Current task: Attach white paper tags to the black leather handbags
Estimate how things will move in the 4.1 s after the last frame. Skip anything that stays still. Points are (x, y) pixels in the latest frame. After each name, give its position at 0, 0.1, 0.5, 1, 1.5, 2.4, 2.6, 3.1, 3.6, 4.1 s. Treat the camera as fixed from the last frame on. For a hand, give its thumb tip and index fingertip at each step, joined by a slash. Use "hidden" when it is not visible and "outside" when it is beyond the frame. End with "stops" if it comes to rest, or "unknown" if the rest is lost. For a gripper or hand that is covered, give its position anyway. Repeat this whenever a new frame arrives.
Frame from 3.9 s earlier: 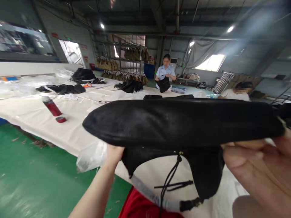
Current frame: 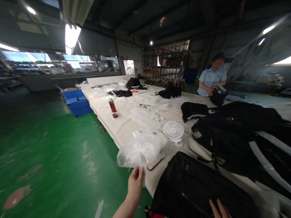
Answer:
white paper strip: (143, 166) (163, 187) outside outside (165, 203) outside outside outside (174, 211) outside
left hand: (146, 167)/(146, 171) (163, 186)/(162, 184) outside outside (160, 168)/(156, 172) outside outside outside outside outside

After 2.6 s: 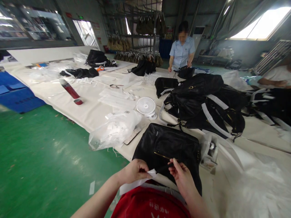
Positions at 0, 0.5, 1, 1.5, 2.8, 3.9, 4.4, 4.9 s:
white paper strip: (135, 182) (136, 183) (146, 168) (162, 170) (173, 163) stops
left hand: (153, 177)/(151, 179) (153, 177)/(150, 179) (163, 170)/(160, 172) (165, 170)/(163, 173) (174, 161)/(171, 166) (168, 167)/(171, 166) (171, 165)/(172, 171) (170, 165)/(171, 170)
right hand: (174, 160)/(172, 162) (173, 161)/(171, 163) (172, 164)/(168, 171) (172, 165)/(172, 170) (179, 164)/(175, 167) (177, 162)/(177, 171) (203, 160)/(201, 160) (211, 166)/(209, 168)

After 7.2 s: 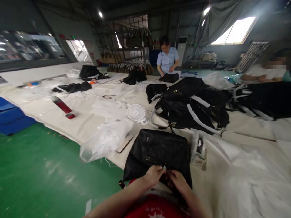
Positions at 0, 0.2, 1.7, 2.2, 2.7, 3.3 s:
white paper strip: (164, 169) (166, 170) hidden (152, 187) (153, 188) (153, 182)

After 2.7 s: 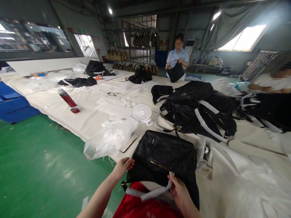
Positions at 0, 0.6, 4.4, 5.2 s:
white paper strip: (157, 192) (160, 168) stops
white paper strip: hidden hidden (151, 174) (144, 186)
left hand: (134, 157)/(134, 163) (131, 159)/(131, 162) (148, 177)/(146, 182) (148, 183)/(145, 188)
right hand: (170, 174)/(170, 176) (186, 175)/(187, 177) unknown

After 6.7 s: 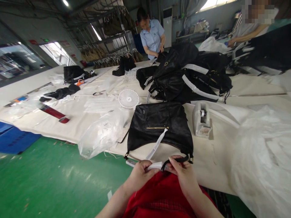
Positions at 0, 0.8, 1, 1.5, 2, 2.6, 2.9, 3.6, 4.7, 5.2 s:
white paper strip: (154, 166) (156, 173) (157, 170) (154, 164) (159, 173) (157, 173) (158, 177) (165, 174) (167, 164) (179, 153)
left hand: (159, 170)/(154, 174) (160, 178)/(159, 176) (161, 175)/(158, 177) (158, 168)/(153, 173) (160, 168)/(158, 177) (164, 161)/(159, 168) (169, 159)/(164, 168) (175, 153)/(172, 162) (179, 148)/(179, 155) (174, 157)/(177, 154)
right hand: (170, 158)/(171, 159) (173, 160)/(174, 161) (170, 162)/(171, 162) (177, 158)/(173, 161) (172, 159)/(171, 162) (186, 158)/(182, 153) (185, 153)/(179, 149) (188, 157)/(181, 146) (178, 150)/(178, 160) (178, 153)/(176, 158)

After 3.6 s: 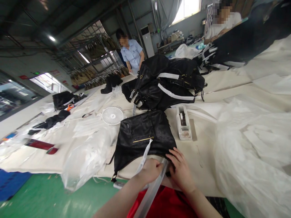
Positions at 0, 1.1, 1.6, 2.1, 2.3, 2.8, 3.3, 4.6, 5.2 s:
white paper strip: (152, 191) (154, 179) (165, 163) (166, 165) (162, 167) (155, 181) (166, 163) (154, 193) (151, 199)
left hand: (162, 164)/(160, 175) (164, 158)/(166, 165) (161, 169)/(164, 165) (163, 174)/(166, 165) (158, 171)/(162, 167) (163, 165)/(166, 174) (164, 165)/(168, 172) (164, 170)/(168, 175) (164, 167)/(160, 176)
right hand: (175, 165)/(166, 156) (163, 161)/(164, 172) (163, 164)/(162, 170) unknown

